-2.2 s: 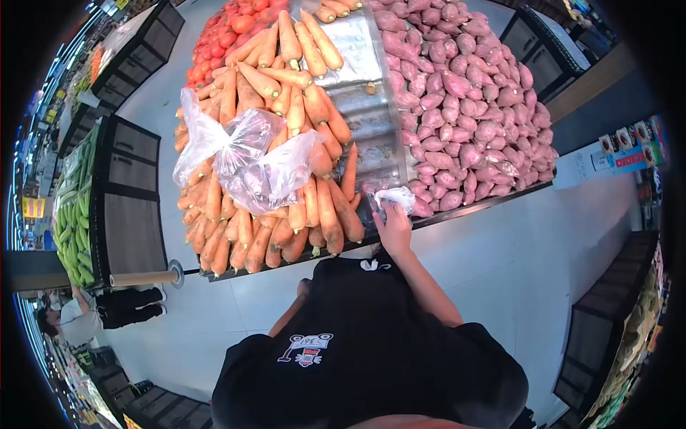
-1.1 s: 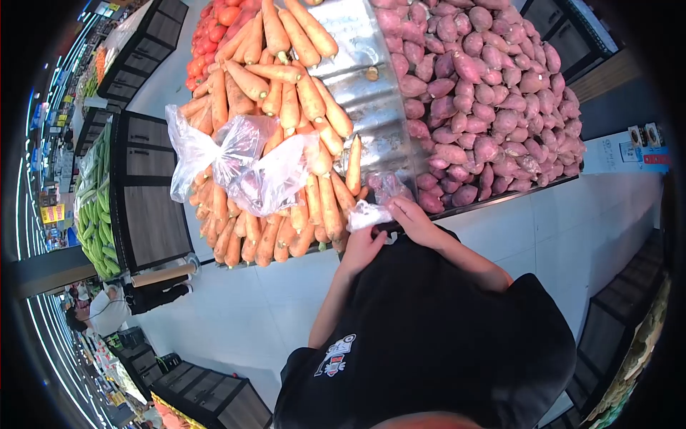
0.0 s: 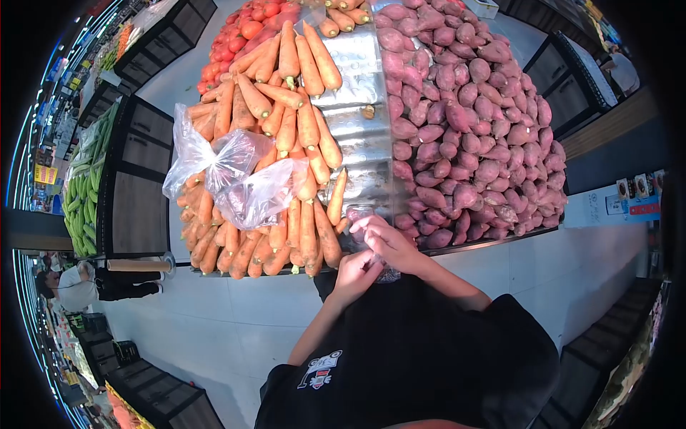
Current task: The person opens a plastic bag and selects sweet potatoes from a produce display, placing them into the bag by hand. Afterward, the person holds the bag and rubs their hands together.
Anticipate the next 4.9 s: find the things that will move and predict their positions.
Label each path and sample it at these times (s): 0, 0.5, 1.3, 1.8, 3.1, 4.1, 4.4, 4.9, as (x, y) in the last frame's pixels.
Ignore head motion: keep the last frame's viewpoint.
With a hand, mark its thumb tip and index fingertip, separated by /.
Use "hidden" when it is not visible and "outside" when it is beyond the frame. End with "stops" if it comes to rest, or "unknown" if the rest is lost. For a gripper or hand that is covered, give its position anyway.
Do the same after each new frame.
clear plastic bag: (382, 257) (374, 247) (384, 265) (373, 238) (370, 233) (373, 232) (366, 230) (359, 221)
left hand: (381, 264)/(376, 265) (359, 259)/(364, 270) (374, 258)/(364, 258) (368, 268)/(345, 239) (348, 207)/(352, 210) (344, 236)/(351, 241) (349, 232)/(356, 242) (357, 230)/(353, 217)
right hand: (367, 246)/(357, 234) (387, 232)/(384, 232) (374, 245)/(372, 237) (379, 209)/(383, 193) (379, 232)/(382, 195) (364, 245)/(359, 245) (376, 217)/(377, 213) (362, 227)/(360, 227)

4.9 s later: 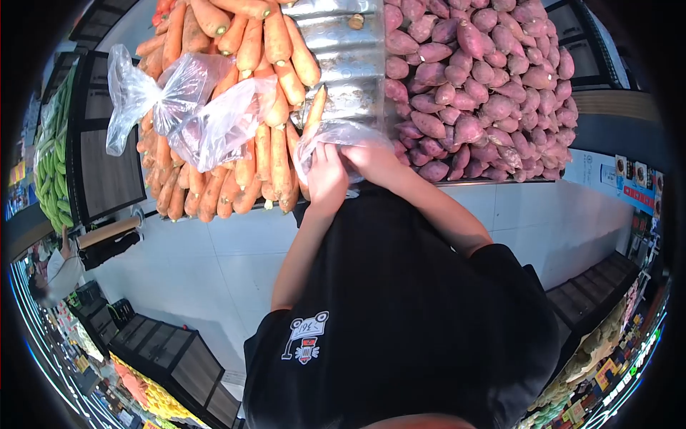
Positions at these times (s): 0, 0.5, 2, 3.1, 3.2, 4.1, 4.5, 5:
clear plastic bag: (341, 148) (338, 165) (336, 168) (345, 161) stops
small purple sweet potato: hidden hidden hidden (409, 128) (409, 128) (409, 128) (393, 110) (394, 116)
left hand: (338, 159)/(334, 144) (326, 177)/(323, 165) (324, 373)/(291, 405) (355, 202)/(339, 205) (357, 200)/(340, 204) (341, 177)/(343, 173) (347, 181)/(348, 175) (346, 179)/(347, 171)
right hand: (344, 155)/(341, 155) (328, 156)/(331, 153) (341, 178)/(331, 173) (322, 183)/(316, 176) (327, 181)/(322, 174) (395, 123)/(396, 107) (392, 121)/(391, 110) (390, 120)/(391, 109)

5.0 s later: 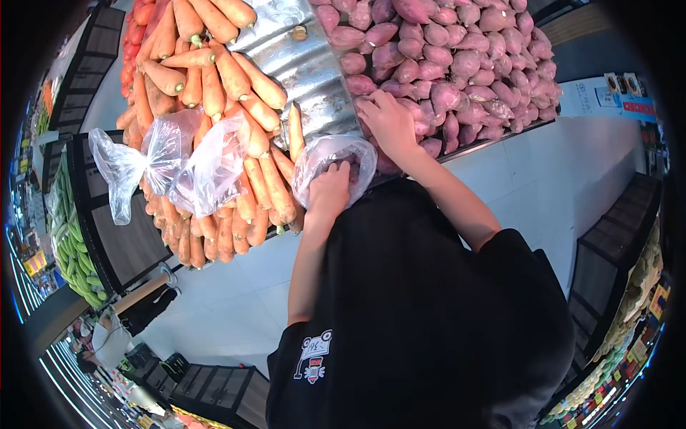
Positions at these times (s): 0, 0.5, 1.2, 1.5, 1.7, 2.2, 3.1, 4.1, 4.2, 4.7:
small purple sweet potato: (367, 109) (355, 169) (337, 173) hidden hidden hidden hidden hidden hidden hidden
dark round sweet potato: hidden hidden hidden (381, 161) (408, 144) (404, 146) (412, 147) (422, 148) stops
left hand: (344, 185)/(343, 177) (348, 183)/(345, 175) (351, 181)/(335, 149) (379, 180)/(360, 149) (356, 181)/(350, 183) (344, 174)/(338, 172) (358, 156)/(345, 145) (343, 175)/(341, 175) (341, 180)/(340, 177) (336, 177)/(336, 173)
right hand: (364, 115)/(360, 104) (365, 180)/(359, 159) (360, 188)/(350, 168) (378, 177)/(380, 151) (399, 157)/(409, 137) (406, 160)/(409, 142) (402, 155)/(403, 143) (411, 165)/(424, 140) (424, 157)/(435, 137) (444, 136)/(449, 129)

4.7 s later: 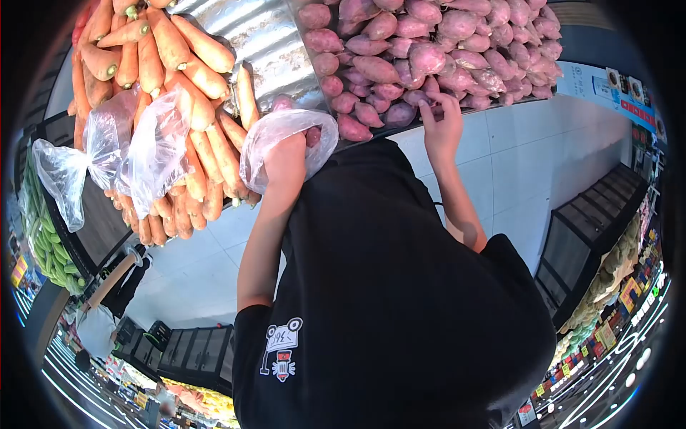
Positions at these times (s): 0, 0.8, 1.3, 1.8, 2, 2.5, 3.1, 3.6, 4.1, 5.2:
clear plastic bag: (287, 143) (294, 150) (283, 137) (286, 133) (280, 134) (280, 127) (283, 143) (273, 140) (282, 127) (294, 125)
small purple sweet potato: (432, 107) (392, 135) (294, 152) hidden hidden hidden hidden hidden hidden hidden
slender pink sweet potato: (368, 114) (368, 114) (368, 114) (368, 114) (361, 106) (359, 120) (311, 169) (298, 160) hidden hidden
oval purple sweet potato: hidden hidden hidden hidden hidden hidden hidden hidden (400, 52) (336, 136)
left hand: (293, 143)/(293, 139) (290, 146)/(289, 134) (312, 156)/(310, 144) (302, 125)/(307, 122) (302, 135)/(299, 137) (297, 135)/(295, 124) (308, 153)/(307, 145) (299, 155)/(307, 133) (302, 135)/(302, 128) (315, 131)/(306, 120)
right hand: (421, 103)/(428, 95) (369, 134)/(374, 114) (329, 169)/(312, 151) (345, 113)/(353, 89) (350, 104)/(361, 87) (346, 118)/(362, 120) (299, 187)/(306, 163) (295, 189)/(292, 145) (388, 75)/(404, 46) (320, 148)/(322, 122)

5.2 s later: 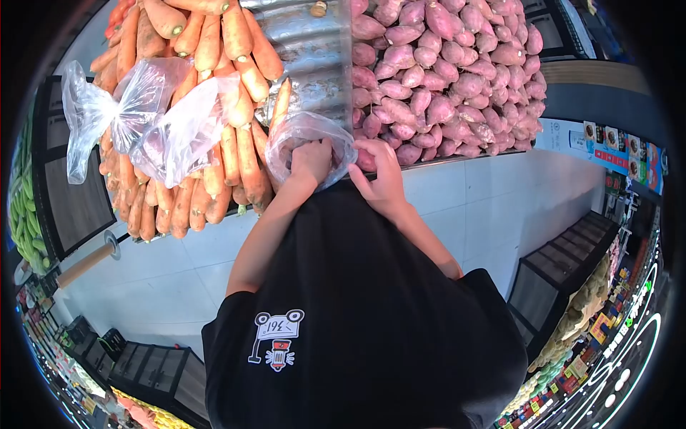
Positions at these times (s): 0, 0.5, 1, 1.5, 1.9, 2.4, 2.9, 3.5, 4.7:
oval purple sweet potato: (366, 159) (361, 157) (342, 162) (460, 91) (441, 86) hidden hidden hidden hidden
long pink sweet potato: hidden hidden hidden hidden hidden (440, 108) (401, 113) (435, 124) (444, 88)
left hand: (329, 157)/(323, 146) (329, 167)/(324, 160) (334, 167)/(333, 146) (320, 159)/(317, 157) (317, 165)/(318, 163) (314, 168)/(315, 167) (319, 167)/(319, 165) (337, 158)/(333, 148) (318, 167)/(318, 167)
right hand: (350, 167)/(358, 145) (344, 162)/(350, 140) (341, 179)/(353, 147) (454, 103)/(470, 88) (453, 100)/(460, 89) (440, 112)/(448, 100) (400, 130)/(407, 115) (431, 135)/(446, 121) (460, 120)/(474, 114)

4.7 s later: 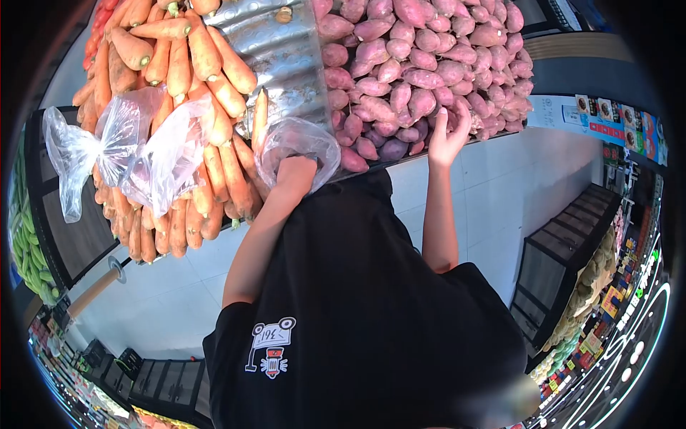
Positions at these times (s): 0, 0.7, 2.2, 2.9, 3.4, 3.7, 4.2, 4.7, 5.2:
clear plastic bag: (299, 152) (293, 162) (312, 158) (288, 146) (294, 146) (299, 151) (309, 148) (292, 160) (300, 157)
round reddish sweet potato: hidden hidden (456, 32) (389, 76) (333, 122) (302, 152) (380, 93) hidden hidden
left hand: (305, 173)/(306, 172) (313, 203)/(302, 198) (321, 154)/(324, 142) (294, 144)/(292, 136) (296, 151)/(293, 133) (307, 150)/(303, 150) (320, 190)/(318, 162) (296, 198)/(299, 193) (300, 228)/(298, 219)
right hand: (443, 110)/(457, 101) (315, 173)/(311, 170) (448, 37)/(459, 28) (296, 166)/(295, 159) (302, 150)/(292, 131) (303, 164)/(290, 135) (383, 109)/(367, 67) outside (327, 151)/(322, 130)

